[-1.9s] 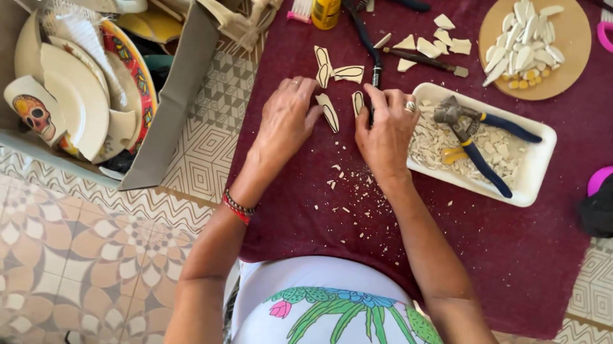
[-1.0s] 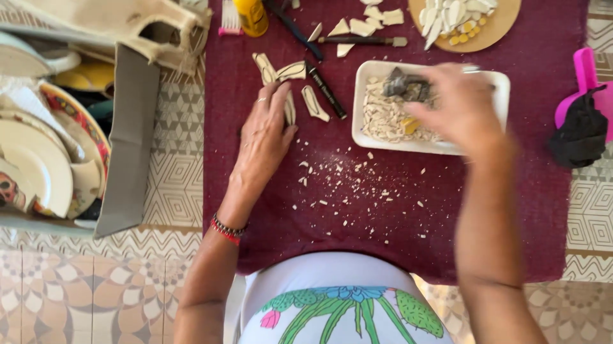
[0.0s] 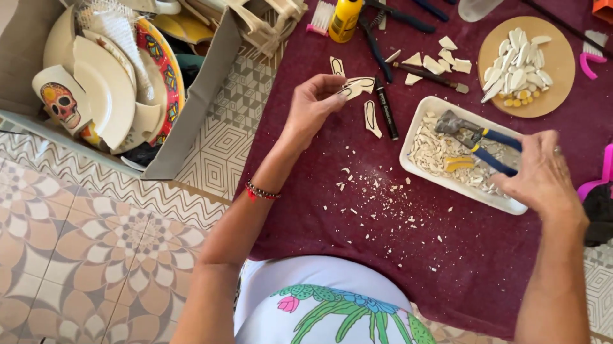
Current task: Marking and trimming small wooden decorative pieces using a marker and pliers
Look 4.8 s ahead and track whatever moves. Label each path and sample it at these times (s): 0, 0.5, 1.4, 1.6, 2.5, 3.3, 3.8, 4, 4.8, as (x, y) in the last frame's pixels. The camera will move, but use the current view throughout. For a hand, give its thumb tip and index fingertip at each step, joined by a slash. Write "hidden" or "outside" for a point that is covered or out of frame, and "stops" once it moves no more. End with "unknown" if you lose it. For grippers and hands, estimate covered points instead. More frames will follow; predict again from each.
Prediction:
blue-handled tile nipper pliers: (481, 143) (522, 112) (485, 116) (481, 128) (469, 137) stops
long cream shard with black oval outline: (349, 92) (333, 99) (333, 103) stops
small cream shard with black petal outline: (341, 84) (341, 84) (388, 77) (424, 82) (447, 101) stops
left hand: (346, 98)/(347, 82) (326, 107)/(326, 83) (392, 87)/(393, 70) (426, 93)/(424, 75) (439, 106)/(452, 95) (439, 106)/(451, 97) (441, 103)/(446, 90) (442, 105)/(448, 90) (442, 107)/(450, 95)
right hand: (492, 182)/(519, 142) (525, 141)/(540, 129) (477, 145)/(488, 124) (477, 154)/(492, 135) (463, 164)/(476, 142) (467, 164)/(473, 150) (470, 165)/(478, 145) (469, 166)/(480, 143) (466, 166)/(474, 148)

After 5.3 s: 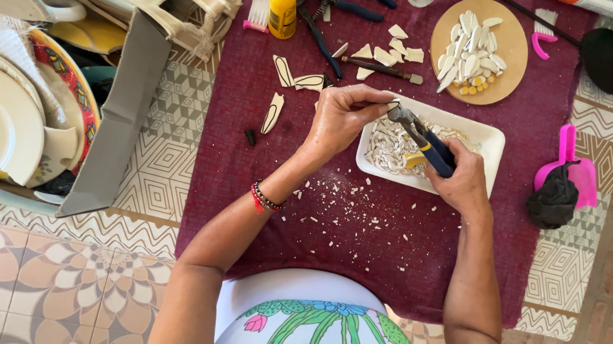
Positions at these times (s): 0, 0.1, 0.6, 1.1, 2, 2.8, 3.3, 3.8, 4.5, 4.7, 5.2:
small cream shard with black petal outline: (393, 104) (392, 100) (392, 99) (392, 103) (392, 102) (390, 104) (392, 108) (393, 108) (392, 104) (392, 99) (378, 98)
left hand: (389, 110)/(394, 95) (390, 105)/(393, 91) (387, 106)/(392, 85) (387, 108)/(394, 92) (386, 108)/(394, 93) (386, 110)/(393, 93) (385, 112)/(397, 98) (386, 113)/(400, 100) (386, 109)/(395, 94) (388, 107)/(394, 89) (386, 104)/(384, 77)
right hand: (428, 164)/(432, 149) (430, 158)/(437, 149) (426, 163)/(438, 139) (425, 164)/(437, 139) (428, 159)/(436, 148) (431, 167)/(441, 141) (431, 168)/(439, 142) (429, 168)/(438, 146) (430, 161)/(438, 151) (434, 163)/(441, 150) (437, 162)/(445, 142)

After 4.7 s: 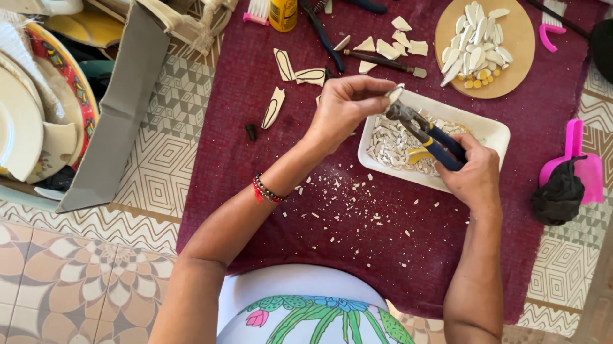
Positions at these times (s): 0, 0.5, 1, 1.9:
small cream shard with black petal outline: (395, 94) (381, 93) (384, 96) (384, 101)
left hand: (391, 102)/(397, 84) (389, 99)/(387, 71) (393, 105)/(398, 85) (386, 108)/(399, 88)

